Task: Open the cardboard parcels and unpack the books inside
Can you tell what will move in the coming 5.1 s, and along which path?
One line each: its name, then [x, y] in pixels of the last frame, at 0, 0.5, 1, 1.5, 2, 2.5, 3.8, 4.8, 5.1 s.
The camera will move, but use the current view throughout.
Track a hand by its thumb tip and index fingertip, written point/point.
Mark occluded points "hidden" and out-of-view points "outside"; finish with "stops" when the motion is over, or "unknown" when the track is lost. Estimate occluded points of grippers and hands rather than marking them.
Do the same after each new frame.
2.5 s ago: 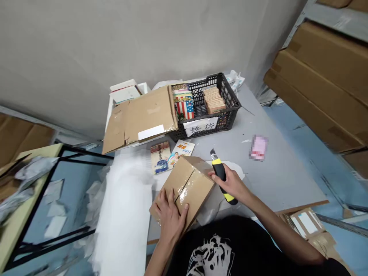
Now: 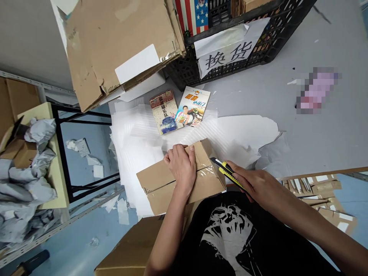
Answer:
small brown cardboard box: [181, 176] [180, 178] [179, 179] [178, 181] [177, 184] [185, 179] [230, 147] [228, 147] [226, 146]
yellow and black utility knife: [231, 175] [232, 181] [231, 185] [230, 192] [250, 207] [211, 203] [227, 124] [219, 123] [222, 124]
left hand: [191, 147]/[188, 149] [192, 148]/[188, 149] [193, 148]/[189, 149] [194, 149]/[189, 150] [184, 153]/[182, 150] [161, 181]/[161, 171] [214, 146]/[197, 133] stops
right hand: [235, 174]/[224, 163] [238, 181]/[227, 169] [237, 190]/[227, 174] [241, 203]/[228, 180] [247, 206]/[244, 190] [206, 202]/[208, 179] [228, 128]/[223, 110] [232, 129]/[215, 108] [236, 133]/[219, 112]

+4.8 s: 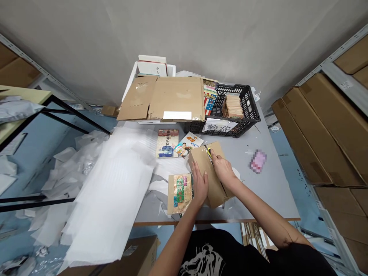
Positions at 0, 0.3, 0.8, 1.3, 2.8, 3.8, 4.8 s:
small brown cardboard box: [213, 174] [212, 174] [213, 173] [214, 174] [211, 169] [224, 170] [223, 173]
yellow and black utility knife: [212, 157] [214, 158] [213, 158] [216, 163] [234, 203] [250, 170] [247, 169]
left hand: [205, 172]/[195, 161] [206, 171]/[196, 160] [206, 171]/[196, 159] [205, 171]/[195, 160] [210, 148]/[203, 145] [213, 165]/[209, 150] [210, 158]/[210, 155]
right hand: [218, 163]/[211, 149] [221, 165]/[213, 152] [219, 166]/[212, 151] [222, 173]/[215, 161] [237, 199]/[230, 195] [252, 165]/[245, 166] [254, 179]/[246, 162]

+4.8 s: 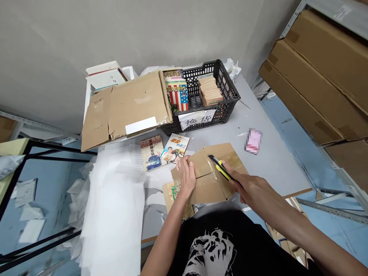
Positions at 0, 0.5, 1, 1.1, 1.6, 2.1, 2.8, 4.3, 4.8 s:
small brown cardboard box: [208, 175] [209, 173] [209, 174] [209, 174] [209, 173] [210, 173] [212, 172] [215, 164] [215, 165]
yellow and black utility knife: [224, 171] [228, 172] [229, 175] [229, 176] [232, 181] [235, 184] [241, 190] [246, 166] [246, 177]
left hand: [189, 163]/[191, 158] [191, 161]/[193, 157] [190, 161]/[193, 158] [191, 160]/[193, 158] [192, 160]/[194, 158] [193, 159]/[195, 157] [196, 158]/[198, 158] [211, 164]/[198, 152] [211, 164]/[203, 150]
right hand: [234, 181]/[223, 162] [238, 180]/[226, 162] [239, 184]/[227, 169] [240, 186]/[228, 169] [246, 193]/[230, 173] [248, 197]/[234, 176] [259, 207]/[243, 182] [239, 163]/[241, 158] [225, 161]/[238, 153]

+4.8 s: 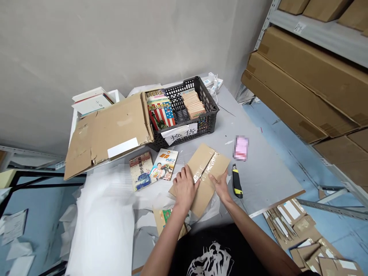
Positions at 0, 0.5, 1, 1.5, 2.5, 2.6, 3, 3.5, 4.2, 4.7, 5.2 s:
small brown cardboard box: [201, 179] [195, 176] [199, 176] [206, 180] [212, 179] [215, 181] [215, 185] [207, 186] [211, 185] [180, 182] [163, 170]
plastic-wrapped set of small books: hidden [193, 176] [193, 176] [193, 176] [200, 187] [203, 188] [208, 192] [200, 194] [198, 180] hidden hidden
left hand: [198, 179]/[188, 166] [175, 163]/[173, 165] [187, 172]/[185, 160] [189, 168]/[192, 163] [195, 167]/[193, 163] [196, 168]/[194, 164] [198, 169]/[199, 163] [191, 204]/[187, 202] [175, 195]/[171, 182] [143, 221]/[145, 211] [126, 214]/[119, 199]

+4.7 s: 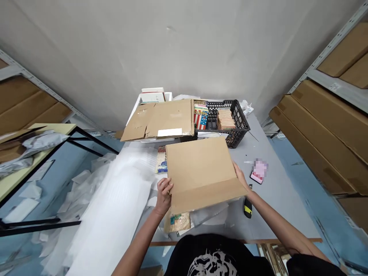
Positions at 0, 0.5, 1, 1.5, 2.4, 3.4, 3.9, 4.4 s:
small brown cardboard box: [202, 173] [192, 158] [202, 135] [214, 184] [219, 175] stops
yellow and black utility knife: [248, 202] [248, 202] [248, 202] [248, 202] [248, 202] [249, 202] [264, 177] [231, 152]
left hand: [170, 189]/[173, 183] [161, 177]/[155, 166] [139, 159]/[153, 145] [173, 186]/[183, 176] [189, 179]/[188, 182] [186, 167]/[184, 168] [213, 180]/[206, 171] [211, 186]/[202, 176]
right hand: [228, 169]/[227, 159] [227, 166]/[229, 152] [236, 167]/[244, 151] [243, 211]/[235, 204] [255, 195]/[252, 188] [249, 196]/[249, 196] [252, 173]/[261, 170] [230, 154]/[232, 149]

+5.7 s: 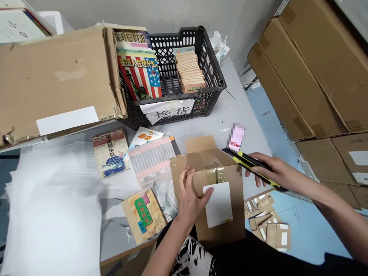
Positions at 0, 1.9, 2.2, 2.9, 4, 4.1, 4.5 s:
small brown cardboard box: [214, 193] [214, 192] [211, 192] [208, 190] [208, 185] stops
yellow and black utility knife: [253, 166] [224, 162] [235, 158] [237, 151] [206, 159] [206, 160] [207, 164]
left hand: [209, 186]/[195, 169] [209, 186]/[196, 169] [206, 185]/[193, 167] [202, 181]/[187, 165] [189, 158]/[189, 153] stops
right hand: [252, 167]/[240, 163] [237, 154]/[221, 153] [248, 151]/[228, 151] [248, 149]/[234, 143] [214, 174]/[206, 154] [215, 175]/[207, 155] [215, 181]/[208, 161]

